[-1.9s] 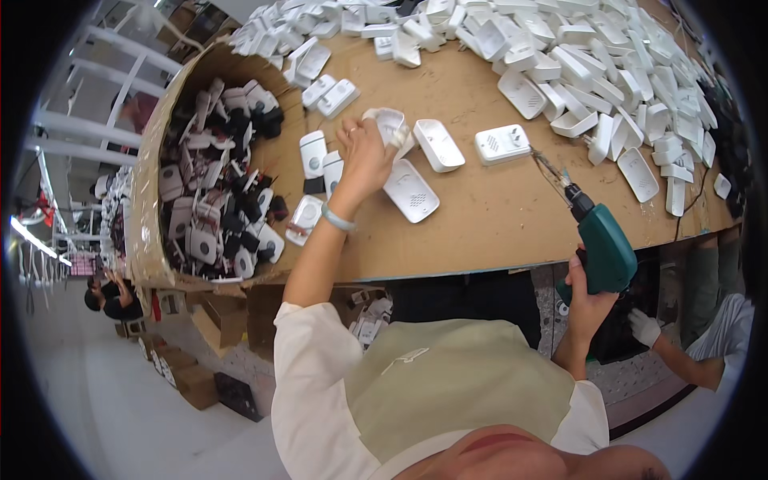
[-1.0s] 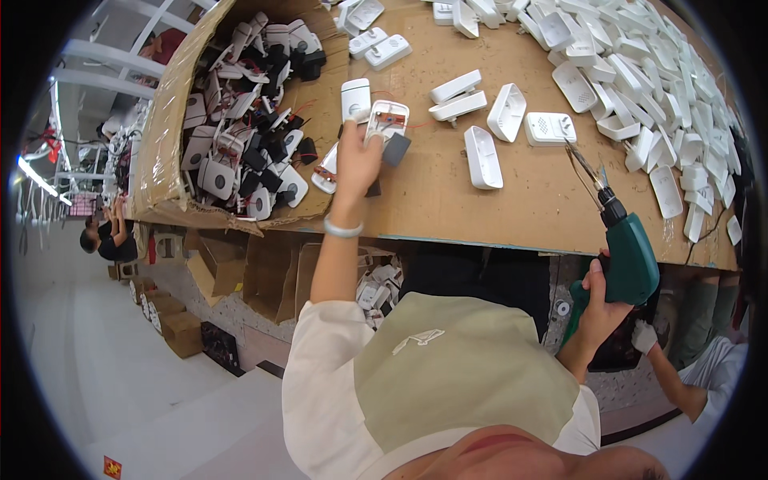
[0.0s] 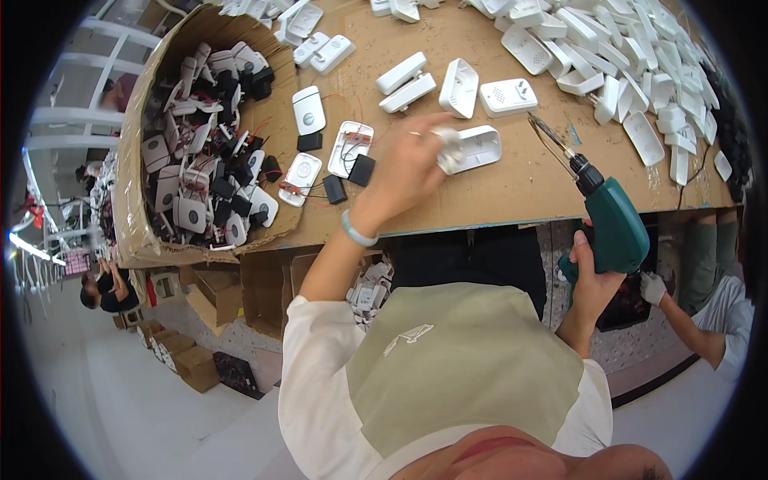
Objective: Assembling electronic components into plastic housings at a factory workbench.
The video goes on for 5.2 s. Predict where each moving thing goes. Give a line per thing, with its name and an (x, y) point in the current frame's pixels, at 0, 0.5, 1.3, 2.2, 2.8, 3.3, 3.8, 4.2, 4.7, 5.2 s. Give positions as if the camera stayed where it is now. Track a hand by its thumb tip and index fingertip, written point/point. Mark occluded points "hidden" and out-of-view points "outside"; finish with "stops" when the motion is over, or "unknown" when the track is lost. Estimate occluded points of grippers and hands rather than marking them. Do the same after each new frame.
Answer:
green soldering gun: (614, 222) (601, 225) (565, 226) (544, 216) (544, 211) stops
white faceplate with wired circuit board: (350, 149) (341, 160) (423, 189) hidden hidden hidden hidden hidden hidden hidden
left hand: (442, 161)/(448, 138) (383, 134)/(377, 126) (456, 181)/(454, 170) (470, 168)/(459, 162) stops
right hand: (578, 234)/(594, 216) (566, 238)/(580, 220) (544, 239)/(554, 230) (535, 229)/(544, 217) stops

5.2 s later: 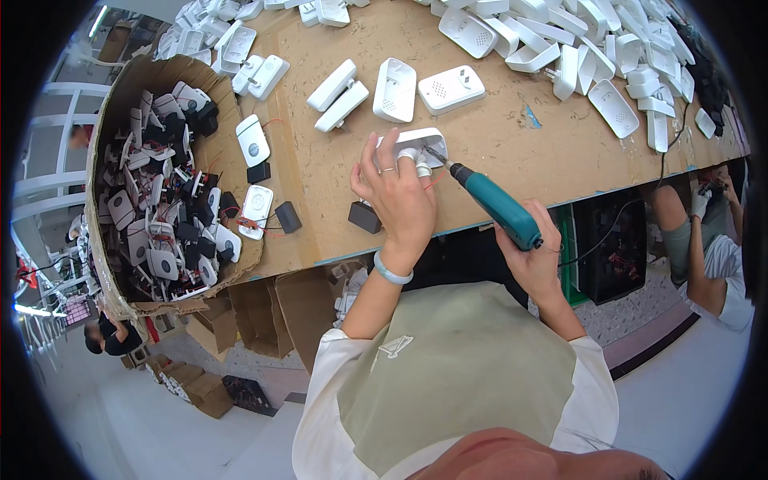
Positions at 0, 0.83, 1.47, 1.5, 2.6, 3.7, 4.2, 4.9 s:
green soldering gun: (502, 208) (551, 231) (524, 221) (523, 221) (503, 205) (514, 208) (537, 213) (563, 192)
white plastic housing shell: (414, 146) (412, 150) (408, 147) (408, 146) (414, 146) (413, 146) (409, 144) (342, 304)
left hand: (417, 175)/(411, 170) (423, 181)/(409, 169) (413, 173)/(410, 162) (414, 172)/(411, 161) (412, 164)/(409, 155) (413, 165)/(408, 157) (411, 160)/(403, 149) (336, 306)/(340, 304)
right hand: (503, 225)/(510, 214) (525, 245)/(534, 234) (510, 237)/(519, 224) (510, 236)/(518, 223) (500, 222)/(508, 210) (504, 225)/(513, 210) (516, 231)/(527, 217) (537, 215)/(540, 199)

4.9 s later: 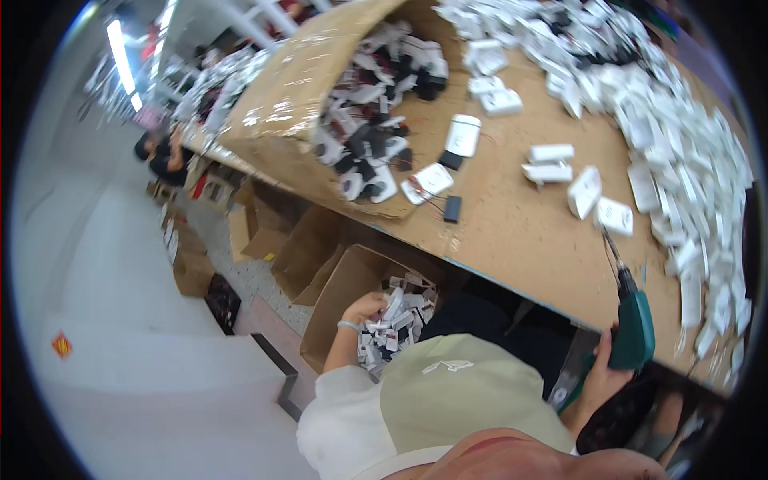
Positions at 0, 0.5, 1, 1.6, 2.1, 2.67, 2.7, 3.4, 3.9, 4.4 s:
green soldering gun: (632, 326) (646, 338) (647, 341) (641, 328) (639, 328) (627, 336) (626, 336) (613, 335) (599, 320) (593, 312)
white plastic housing shell: (584, 192) (584, 192) (565, 238) (562, 238) (562, 238) (562, 238) (562, 238) (562, 231) stops
white faceplate with wired circuit board: (427, 184) (427, 184) (427, 184) (422, 183) (418, 186) (456, 197) (461, 203) (489, 231) (508, 252) (508, 256)
left hand: (385, 305)/(389, 305) (517, 262)/(523, 242) (539, 239)/(547, 224) (416, 207)/(421, 199) (400, 168)/(390, 169) (433, 181)/(435, 174) (438, 184)/(442, 177) (546, 251)/(547, 248) stops
right hand: (608, 332)/(616, 323) (621, 335)/(629, 333) (624, 342)/(632, 337) (616, 330)/(625, 322) (614, 331)/(625, 322) (605, 335)/(614, 332) (604, 336)/(613, 333) (591, 337)/(598, 334) (587, 327)/(597, 320) (583, 322)/(593, 315)

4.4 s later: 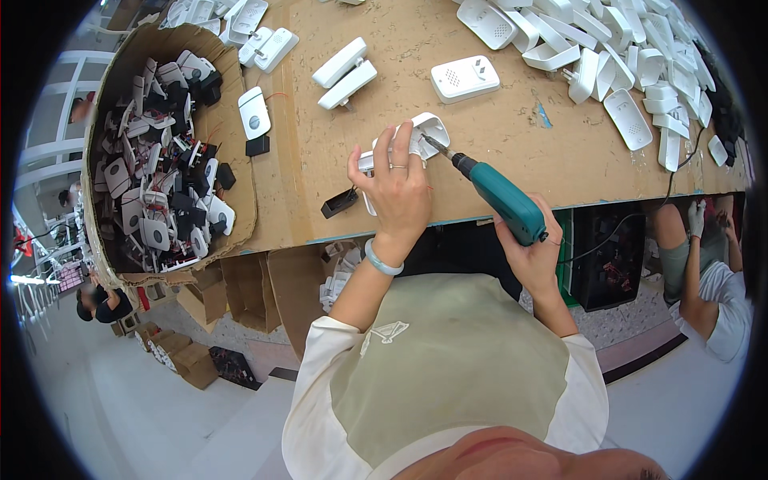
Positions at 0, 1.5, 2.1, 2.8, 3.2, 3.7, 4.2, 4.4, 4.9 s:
green soldering gun: (506, 200) (524, 206) (545, 222) (548, 230) (545, 233) (517, 224) (511, 218) stops
white faceplate with wired circuit board: (370, 198) (370, 195) (377, 190) (386, 182) (377, 191) (366, 201) (370, 203) stops
left hand: (409, 164)/(411, 166) (411, 162)/(410, 162) (408, 153)/(400, 149) (375, 142)/(370, 122) (406, 152)/(399, 154) (420, 158)/(413, 155) (417, 160)/(412, 160) (417, 162)/(411, 163) (420, 156)/(417, 149)
right hand: (500, 217)/(509, 205) (511, 223)/(521, 210) (521, 238)/(531, 223) (520, 243)/(532, 231) (518, 245)/(530, 236) (504, 238)/(514, 226) (500, 232)/(511, 219) stops

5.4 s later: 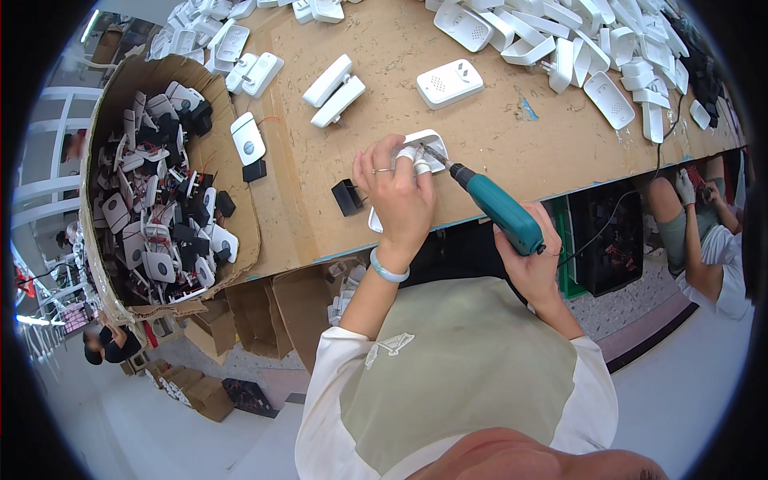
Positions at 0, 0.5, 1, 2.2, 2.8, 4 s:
green soldering gun: (504, 211) (499, 211) (501, 213) (556, 202) (551, 207) (576, 205)
white plastic housing shell: (416, 154) (416, 153) (416, 154) (344, 291) hidden hidden
white plastic housing shell: (338, 101) (338, 101) (338, 101) (338, 101) (338, 101) (397, 197)
white faceplate with wired circuit board: (377, 218) (377, 218) (377, 217) (337, 297) hidden hidden
left hand: (417, 169)/(413, 159) (416, 171)/(414, 162) (417, 168)/(414, 159) (341, 298)/(338, 289) (331, 226)/(330, 209) (386, 214)/(389, 210)
right hand: (500, 227)/(509, 214) (502, 231)/(509, 219) (502, 230)/(510, 217) (529, 224)/(536, 204) (519, 228)/(532, 215) (539, 221)/(551, 206)

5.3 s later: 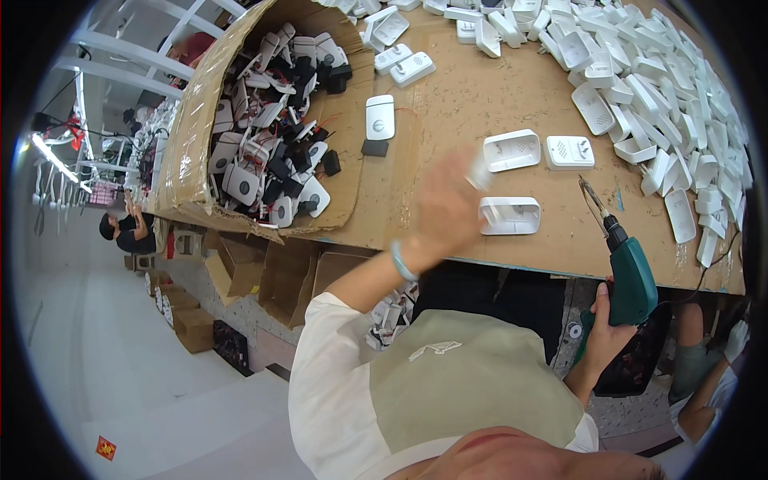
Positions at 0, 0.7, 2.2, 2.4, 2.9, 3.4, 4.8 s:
green soldering gun: (631, 278) (625, 279) (568, 300) (566, 296) (565, 294) (564, 292) (583, 305)
white faceplate with wired circuit board: (379, 118) (412, 164) (457, 239) stops
left hand: (494, 196)/(470, 152) (410, 157)/(411, 126) (503, 240)/(500, 233) stops
right hand: (603, 287)/(612, 277) (595, 285)/(606, 274) (558, 308)/(568, 301) (557, 305)/(567, 297) (557, 303)/(567, 295) (556, 303)/(565, 296) (564, 313)/(575, 305)

